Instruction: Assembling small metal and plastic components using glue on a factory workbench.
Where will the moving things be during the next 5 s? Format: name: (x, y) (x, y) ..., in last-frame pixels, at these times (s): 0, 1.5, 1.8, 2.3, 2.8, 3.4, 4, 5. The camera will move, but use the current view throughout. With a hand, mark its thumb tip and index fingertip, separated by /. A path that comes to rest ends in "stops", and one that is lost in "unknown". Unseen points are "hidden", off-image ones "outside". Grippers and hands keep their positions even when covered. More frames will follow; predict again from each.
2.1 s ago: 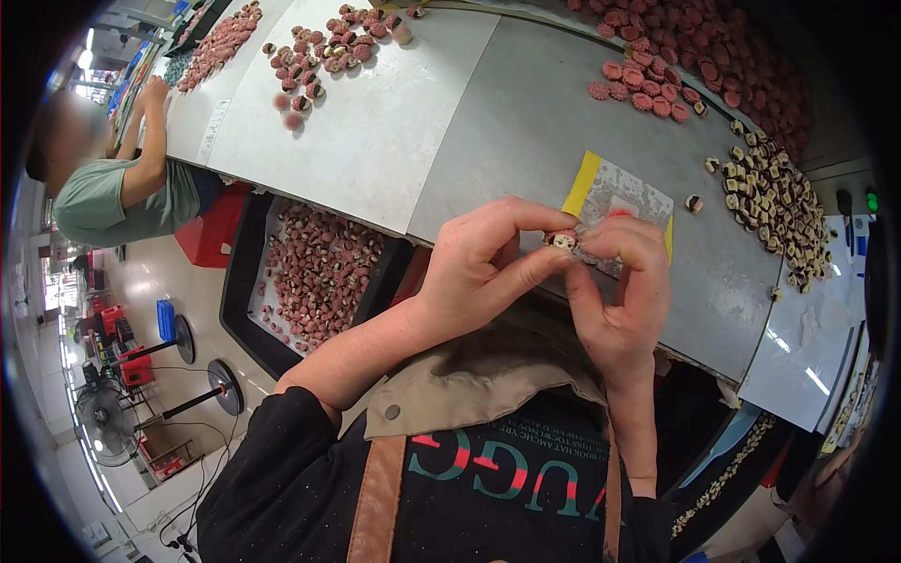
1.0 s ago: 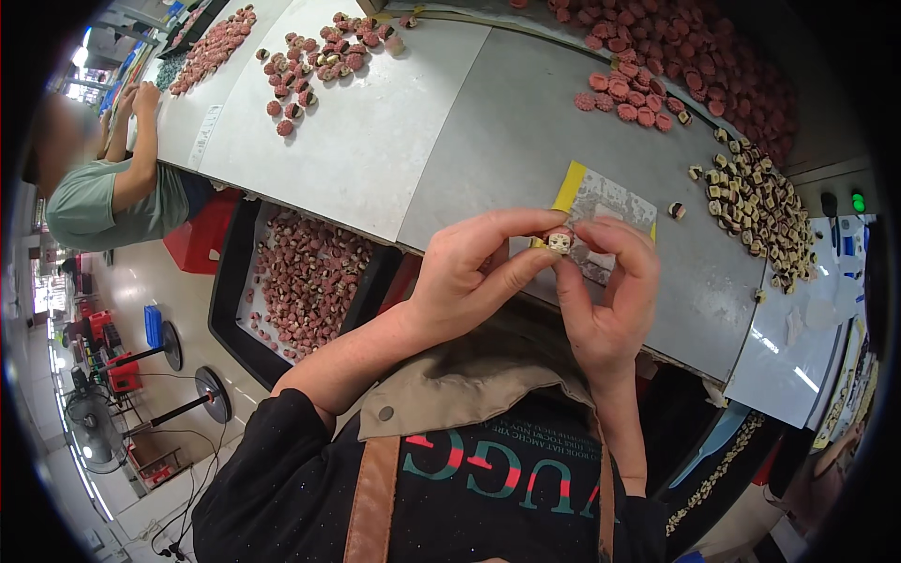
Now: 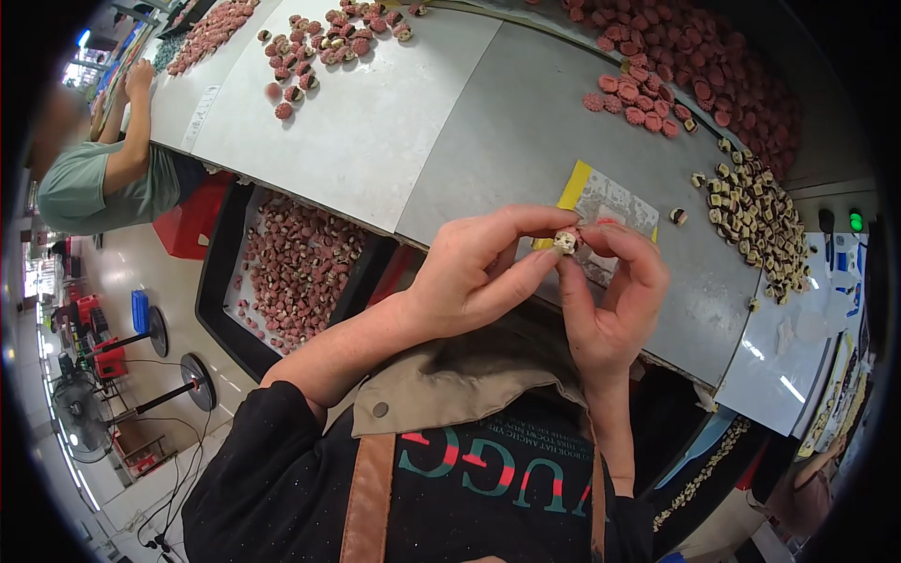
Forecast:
small doll head with pink cap: (566, 239) (569, 242) (570, 242) (568, 237) (570, 239) (580, 240) (238, 83) hidden
left hand: (536, 255)/(557, 217) (549, 246)/(565, 217) (537, 244)/(559, 219) (548, 255)/(557, 213) (553, 263)/(555, 219) (563, 259)/(563, 224) (255, 67)/(247, 74) (581, 212)/(595, 187)

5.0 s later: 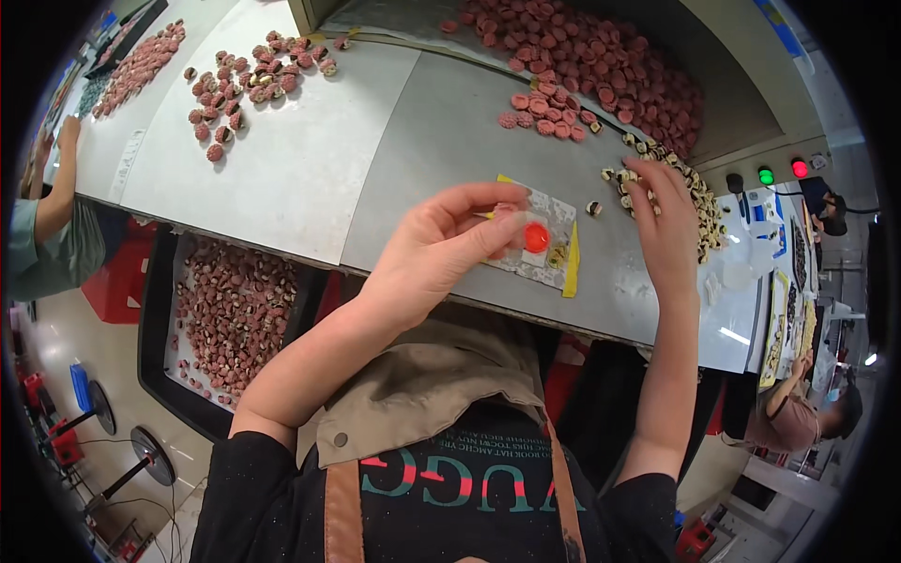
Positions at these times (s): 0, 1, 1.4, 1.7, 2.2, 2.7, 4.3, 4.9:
pink plastic cap: (505, 213) (514, 230) (521, 216) (520, 219) (517, 214) (517, 210) (533, 226) (538, 235)
cream and brown doll head: hidden (616, 254) (614, 253) (540, 240) (541, 235) (540, 238) (597, 244) (561, 244)
left hand: (513, 222)/(521, 198) (497, 223)/(522, 204) (505, 212)/(527, 196) (506, 213)/(528, 194) (497, 213)/(524, 195) (498, 215)/(521, 190) (515, 221)/(537, 207) (525, 227)/(547, 217)
right hand: (638, 186)/(631, 171) (627, 266)/(630, 247) (622, 266)/(623, 248) (561, 256)/(554, 227) (559, 247)/(552, 226) (556, 245)/(551, 228) (602, 257)/(601, 230) (566, 259)/(571, 234)

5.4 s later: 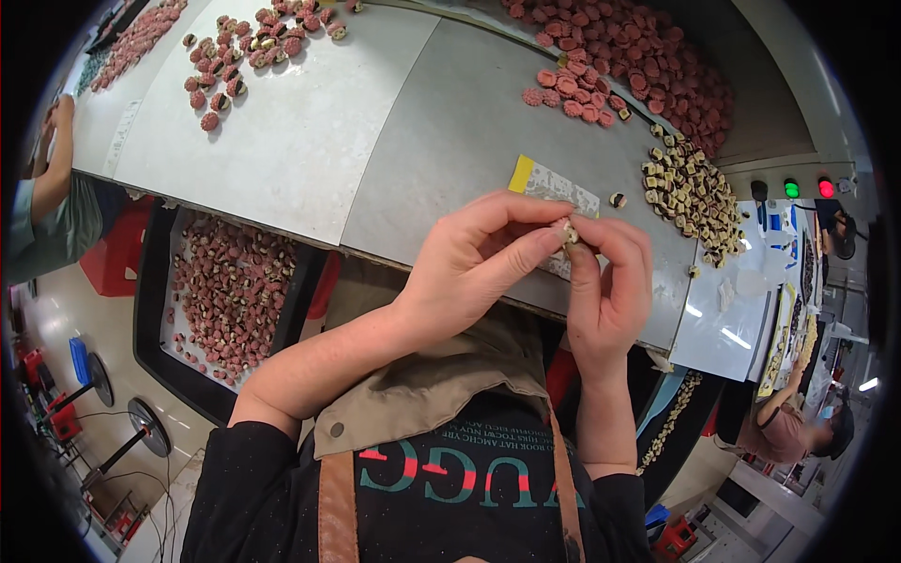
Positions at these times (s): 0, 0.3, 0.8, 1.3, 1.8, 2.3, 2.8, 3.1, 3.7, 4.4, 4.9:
pink plastic cap: (560, 228) (565, 252) (567, 264) (560, 256) hidden hidden hidden hidden hidden hidden hidden
cream and brown doll head: (570, 235) (574, 259) (569, 274) (564, 265) hidden hidden hidden hidden hidden hidden hidden
small doll head with pink cap: hidden hidden hidden hidden (240, 165) hidden hidden hidden (508, 224) stops
translucent plastic glue bottle: (750, 281) (750, 281) (750, 281) (750, 281) (750, 281) (750, 281) (750, 281) (750, 281) (754, 284) (730, 305) (658, 293)
left hand: (548, 239)/(561, 213) (559, 258)/(566, 198) (565, 289)/(578, 217) (559, 274)/(563, 226) (440, 147)/(431, 127) (297, 131)/(270, 99) (362, 145)/(375, 142) (526, 223)/(539, 190) (513, 245)/(512, 200) (512, 249)/(508, 196) (505, 242)/(503, 179)
right hand: (570, 248)/(580, 227) (565, 262)/(579, 227) (557, 272)/(577, 249) (567, 275)/(583, 249) (565, 265)/(568, 248) (565, 270)/(565, 255) (703, 335)/(700, 330) (773, 324)/(778, 330) (748, 281)/(751, 276) (717, 316)/(741, 291) (639, 313)/(665, 282)

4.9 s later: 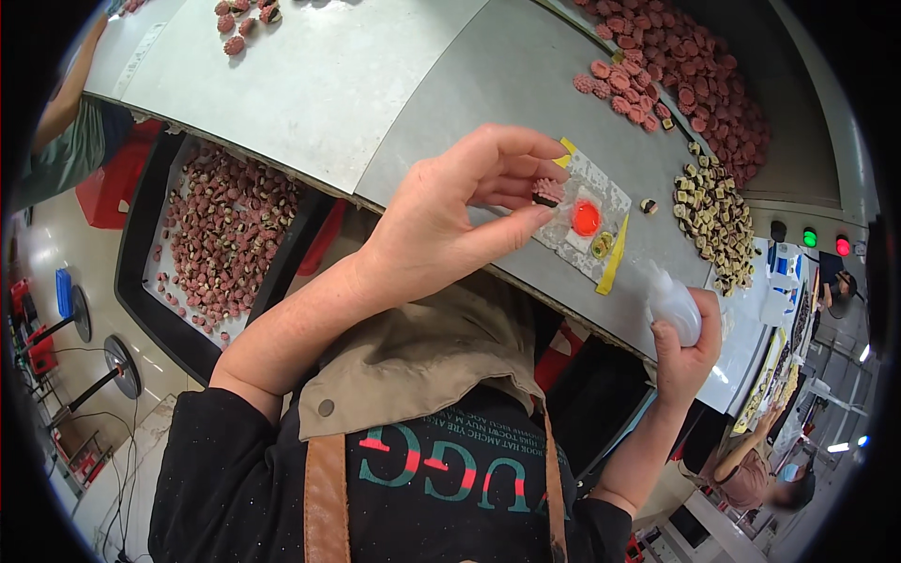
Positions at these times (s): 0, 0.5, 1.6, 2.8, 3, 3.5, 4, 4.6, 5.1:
small doll head with pink cap: (548, 193) (545, 186) (556, 228) (577, 275) (583, 282) (585, 291) (584, 302) (581, 316) (576, 286)
translucent plastic glue bottle: (673, 305) (656, 292) (665, 282) (764, 361) (756, 358) (753, 352) (757, 349) stops
left hand: (539, 219)/(550, 151) (529, 205)/(550, 146) (549, 246)/(570, 203) (565, 245)/(601, 240) (573, 263)/(600, 248) (577, 295)/(600, 261) (579, 329)/(592, 280) (578, 351)/(594, 295) (572, 324)/(590, 270)
right hand: (653, 321)/(681, 296) (629, 304)/(661, 282) (644, 295)/(664, 268) (756, 352)/(760, 346) (749, 346)/(753, 345) (748, 344)/(751, 346) (750, 340)/(754, 340) (748, 342)/(751, 342) (752, 334)/(755, 339)

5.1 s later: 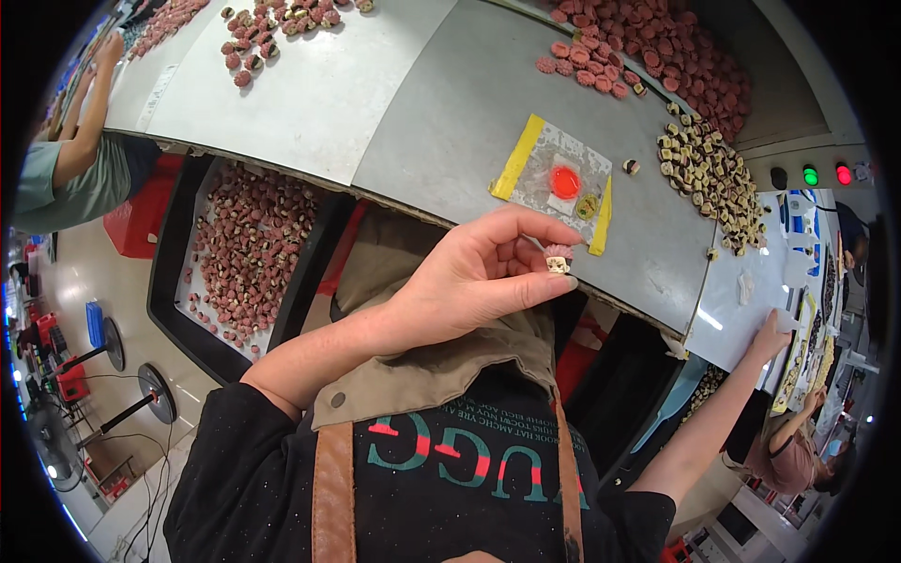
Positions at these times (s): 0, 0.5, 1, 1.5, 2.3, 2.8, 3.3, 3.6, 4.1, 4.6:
small doll head with pink cap: (558, 259) (537, 251) (478, 216) (272, 132) (139, 101) (141, 102) (142, 103) (143, 103) (157, 94) (156, 98)
left hand: (556, 294)/(569, 243) (516, 263)/(544, 240) (470, 227)/(500, 202) (374, 180)/(395, 142) (131, 113)/(134, 106) (133, 113)/(136, 109) (137, 109)/(139, 106) (140, 106)/(142, 103) (149, 100)/(158, 86) (151, 103)/(160, 88)
right hand: (775, 309)/(780, 315) (778, 312)/(786, 317) (794, 410)/(814, 370) (543, 272)/(521, 257) unknown

